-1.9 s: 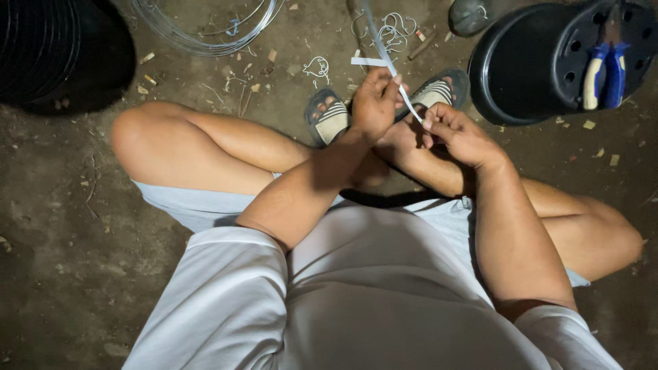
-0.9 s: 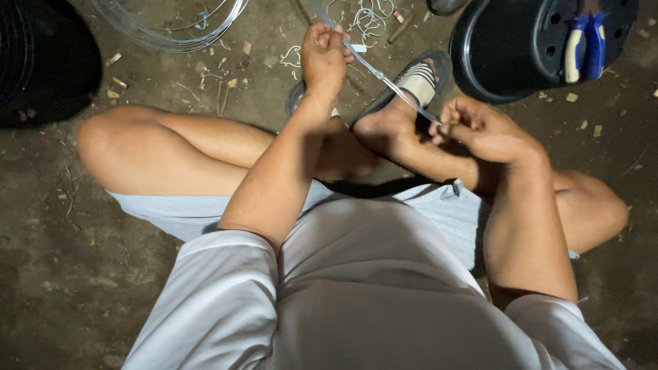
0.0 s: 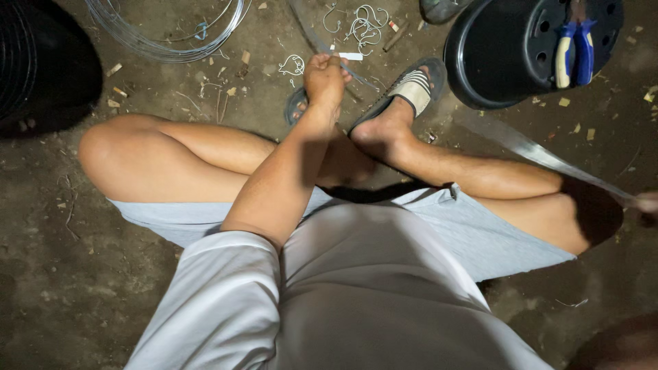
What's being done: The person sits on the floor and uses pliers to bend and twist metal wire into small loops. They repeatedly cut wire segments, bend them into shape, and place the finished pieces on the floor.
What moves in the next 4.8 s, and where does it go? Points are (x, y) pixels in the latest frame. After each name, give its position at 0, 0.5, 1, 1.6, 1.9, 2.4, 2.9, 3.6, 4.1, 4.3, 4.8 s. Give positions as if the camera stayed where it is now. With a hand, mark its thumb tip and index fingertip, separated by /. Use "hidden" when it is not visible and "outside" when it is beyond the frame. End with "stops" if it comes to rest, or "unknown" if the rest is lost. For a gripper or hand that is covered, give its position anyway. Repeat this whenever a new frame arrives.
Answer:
long thin wire strands: (545, 157) (473, 106) (422, 93) (399, 67) (415, 58) (387, 80) (386, 81) (384, 82) (383, 80) (381, 81) (388, 64)
left hand: (337, 54)/(336, 54) (393, 109)/(394, 113) (349, 22)/(365, 15) (393, 56)/(414, 52) (310, 12)/outside (256, 2)/outside (263, 7)/outside (271, 7)/outside (267, 9)/outside (270, 9)/outside (301, 30)/(322, 4)
right hand: (594, 204)/(584, 199) (523, 164)/(515, 164) (485, 158)/(476, 161) (426, 105)/(420, 97) (434, 97)/(434, 92) (421, 129)/(419, 125) (418, 128)/(416, 123) (417, 128)/(415, 124) (418, 128)/(415, 124) (413, 128)/(411, 124) (407, 109)/(405, 105)

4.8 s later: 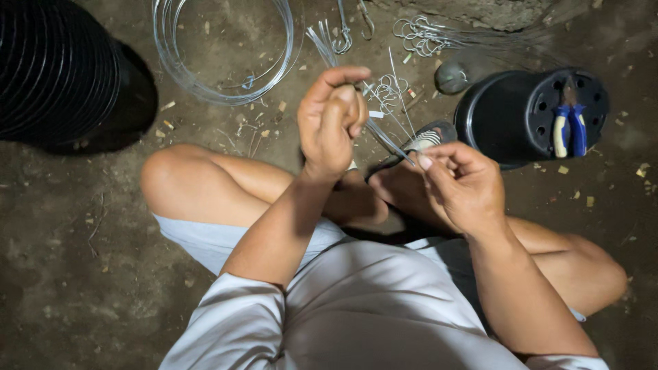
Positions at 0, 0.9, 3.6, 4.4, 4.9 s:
long thin wire strands: (408, 123) (438, 122) (465, 131) (513, 135) (527, 136)
left hand: (344, 92)/(363, 76) (412, 102)/(419, 84) (411, 159)/(419, 176) (391, 184)/(386, 183) (391, 189)/(388, 188)
right hand: (422, 160)/(420, 157) (439, 97)/(427, 98) (524, 83)/(511, 91) (601, 91)/(590, 83) (633, 97)/(619, 91)

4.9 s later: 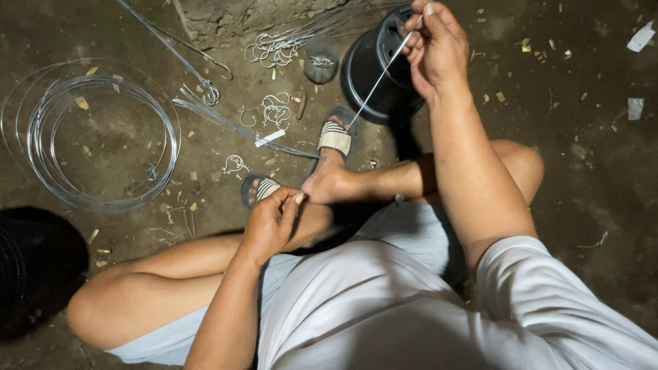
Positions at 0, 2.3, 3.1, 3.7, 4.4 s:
long thin wire strands: (374, 87) (349, 97) (332, 109) (320, 97) (363, 101)
small wire hook: hidden hidden (233, 188) (230, 185) (281, 181)
left hand: (300, 198)/(300, 197) (263, 189)/(265, 194) (246, 177)/(251, 183) (246, 166)/(252, 170) (295, 166)/(302, 167)
right hand: (432, 6)/(420, 8) (436, 45)/(438, 52) (295, 201)/(300, 199) (302, 180)/(306, 178) (312, 153)/(312, 156)

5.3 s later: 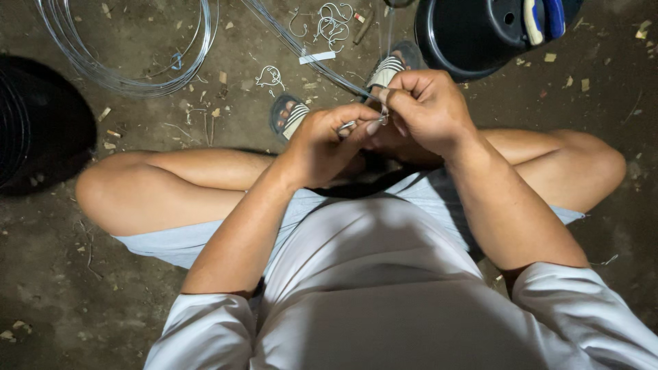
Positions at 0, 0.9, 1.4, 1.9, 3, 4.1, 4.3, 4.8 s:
long thin wire strands: (390, 46) (396, 45) (437, 47) (442, 48) (447, 48) (415, 52) (430, 46) (419, 55)
left hand: (375, 127)/(380, 123) (375, 134)/(375, 124) (374, 124)/(376, 120) (372, 126)/(382, 106) (377, 128)/(386, 116) (382, 156)/(393, 147) (377, 146)/(384, 141) (376, 145)/(384, 141)
right hand: (384, 91)/(390, 112) (387, 96)/(394, 117) (406, 96)/(401, 110) (416, 89)/(409, 99) (434, 110)/(416, 114) (436, 69)/(429, 96) (445, 61)/(428, 84) (385, 137)/(379, 129)

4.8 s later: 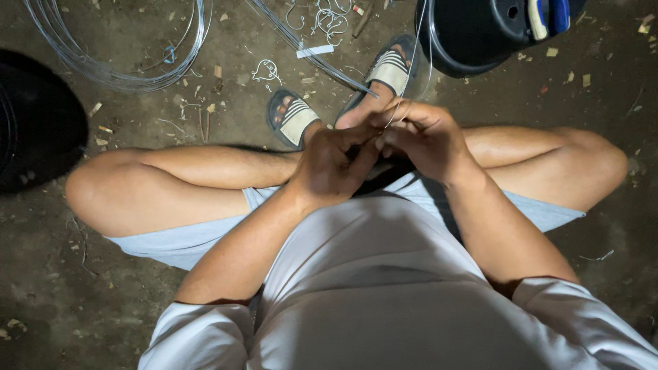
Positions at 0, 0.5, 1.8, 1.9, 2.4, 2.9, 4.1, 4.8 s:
blue and cream handled pliers: (548, 11) (548, 11) (548, 11) (548, 11) (548, 11) (548, 11) hidden (562, 45)
long thin wire strands: (423, 46) (435, 56) (444, 51) (449, 55) (482, 33) (522, 9) (465, 43) (448, 51)
small wire hook: hidden hidden hidden hidden (338, 152) (324, 151) (372, 93) (365, 95)
left hand: (377, 143)/(386, 139) (378, 137)/(384, 137) (371, 146)/(373, 147) (371, 142)/(375, 152) (354, 156)/(368, 156) (344, 154)/(348, 154) (390, 94)/(396, 102) (381, 94)/(388, 104)
right hand: (386, 133)/(380, 125) (387, 121)/(387, 125) (403, 113)/(398, 122) (415, 97)/(408, 95) outside outside unknown

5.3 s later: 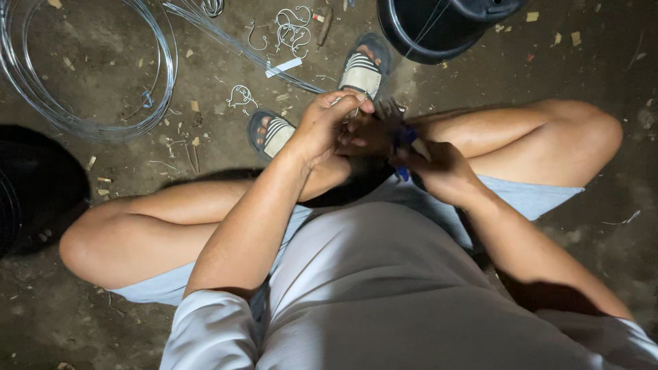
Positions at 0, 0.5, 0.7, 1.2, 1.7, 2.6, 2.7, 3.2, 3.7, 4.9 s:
blue and cream handled pliers: (401, 138) (389, 134) (389, 135) (391, 136) (393, 137) outside outside outside stops
long thin wire strands: (415, 43) (411, 48) (412, 50) (400, 52) (395, 52) (413, 21) (425, 5) (418, 21) (411, 39) (432, 81)
small wire hook: (343, 103) (341, 105) (339, 106) (340, 107) (341, 108) (339, 107) (334, 110) (287, 129) hidden hidden
left hand: (359, 99)/(367, 109) (358, 99)/(365, 113) (359, 99)/(364, 113) (360, 104)/(365, 116) (360, 107)/(368, 120) (355, 94)/(367, 103) (352, 97)/(363, 105) (311, 133)/(324, 144) (290, 182)/(298, 182) (279, 149)/(287, 153)
right hand: (406, 152)/(402, 160) (388, 153)/(389, 153) (387, 153)/(391, 155) (387, 154)/(395, 168) (389, 155)/(397, 165) outside outside (346, 144)/(318, 117) (316, 173)/(294, 170) (423, 91)/(406, 80)

